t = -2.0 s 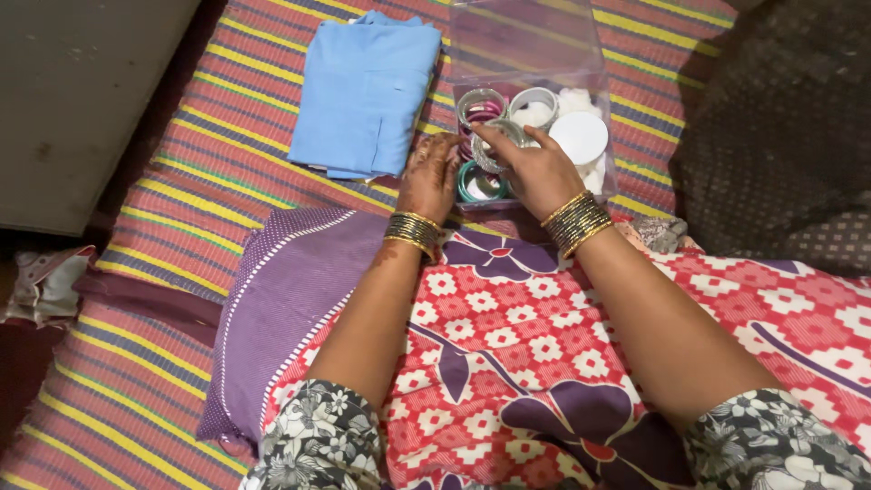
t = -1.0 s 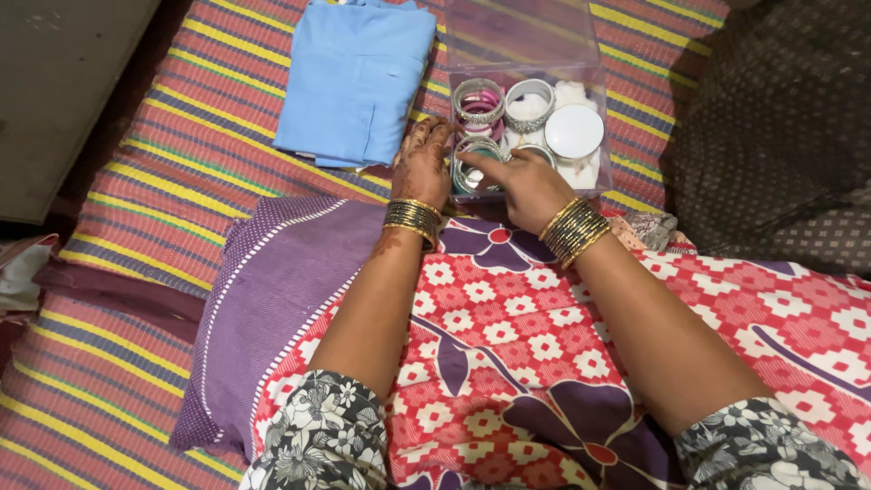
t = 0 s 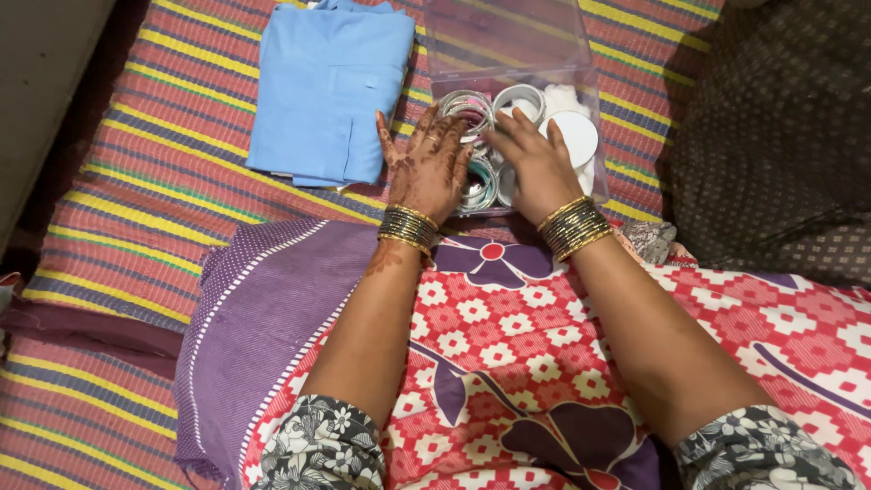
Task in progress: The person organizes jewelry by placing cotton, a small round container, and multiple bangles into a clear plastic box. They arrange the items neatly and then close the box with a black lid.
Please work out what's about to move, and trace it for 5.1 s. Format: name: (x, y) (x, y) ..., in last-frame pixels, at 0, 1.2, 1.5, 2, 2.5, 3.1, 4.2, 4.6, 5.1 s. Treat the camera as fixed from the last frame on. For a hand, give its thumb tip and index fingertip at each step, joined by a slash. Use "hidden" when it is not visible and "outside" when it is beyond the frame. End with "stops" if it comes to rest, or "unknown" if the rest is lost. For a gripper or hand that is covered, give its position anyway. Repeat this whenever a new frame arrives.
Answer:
left hand: (470, 148)/(464, 120) (528, 194)/(518, 128) (525, 158)/(491, 97) (526, 154)/(491, 98) (522, 148)/(484, 87) (447, 114)/(428, 81) (441, 80)/(424, 52) (440, 96)/(456, 54) (444, 92)/(412, 40)
right hand: (522, 172)/(488, 132) (565, 170)/(561, 114) (533, 144)/(559, 90) (517, 163)/(527, 102) (533, 134)/(549, 83) (599, 118)/(598, 90) (604, 109)/(606, 85) (663, 72)/(638, 64) (612, 39)/outside

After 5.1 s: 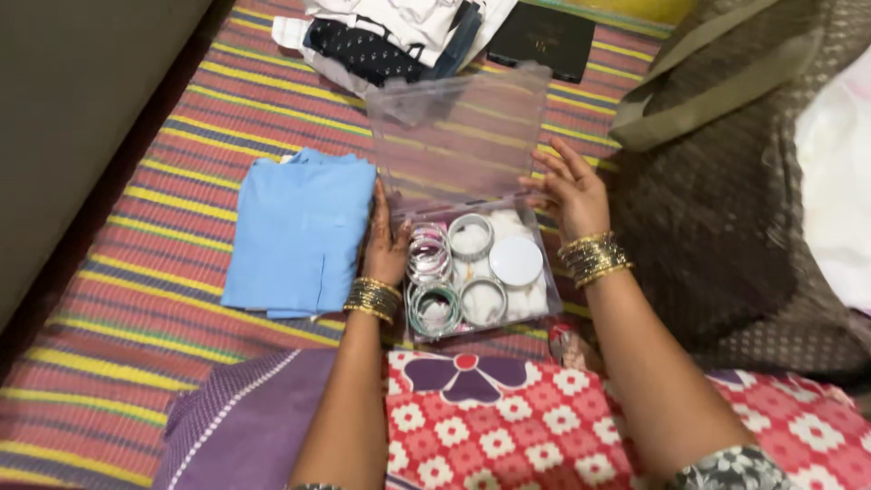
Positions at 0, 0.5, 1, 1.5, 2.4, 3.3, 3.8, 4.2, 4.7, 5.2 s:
flat black case with gold lettering: (542, 41) (542, 41) (542, 41) outside (519, 133) (480, 268) (470, 265) (475, 269) (473, 264) (479, 263)
left hand: (410, 220)/(377, 180) (426, 189)/(409, 135) (532, 86)/(506, 32) (533, 94)/(503, 30) (423, 132)/(418, 125) (430, 281)/(413, 261) (421, 285)/(401, 270) (426, 278)/(413, 251) (445, 289)/(430, 246) (406, 257)/(394, 238)
right hand: (555, 175)/(557, 140) (575, 87)/(586, 75) (576, 36)/(621, 14) outside (565, 159)/(559, 150) (533, 276)/(547, 246) (537, 273)/(542, 250) (545, 254)/(546, 230) (484, 282)/(489, 236) (540, 172)/(546, 158)

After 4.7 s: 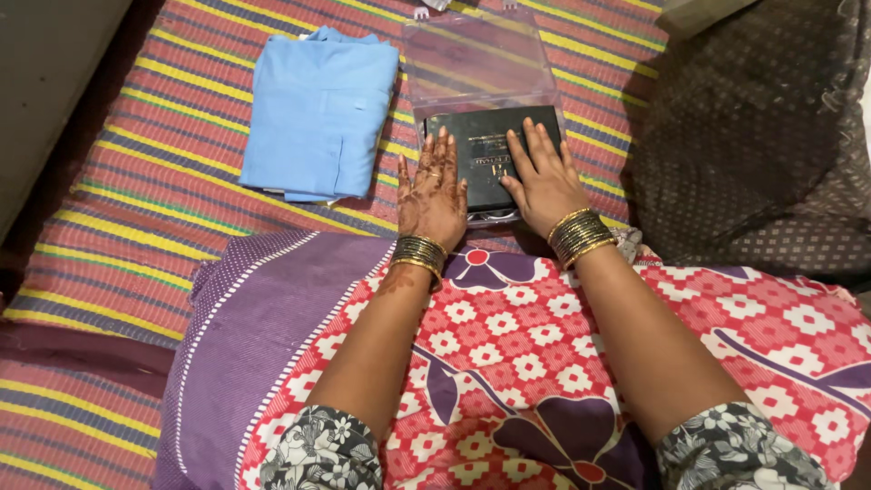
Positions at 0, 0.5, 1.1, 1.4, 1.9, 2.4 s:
left hand: (461, 184)/(449, 136) (422, 155)/(410, 138) (376, 146)/(399, 130) (426, 168)/(414, 142) (438, 190)/(442, 154) (464, 217)/(474, 194)
right hand: (502, 179)/(512, 129) (569, 75)/(576, 62) (615, 46)/(585, 58) (582, 141)/(578, 109) (558, 210)/(546, 173) (540, 212)/(546, 200)

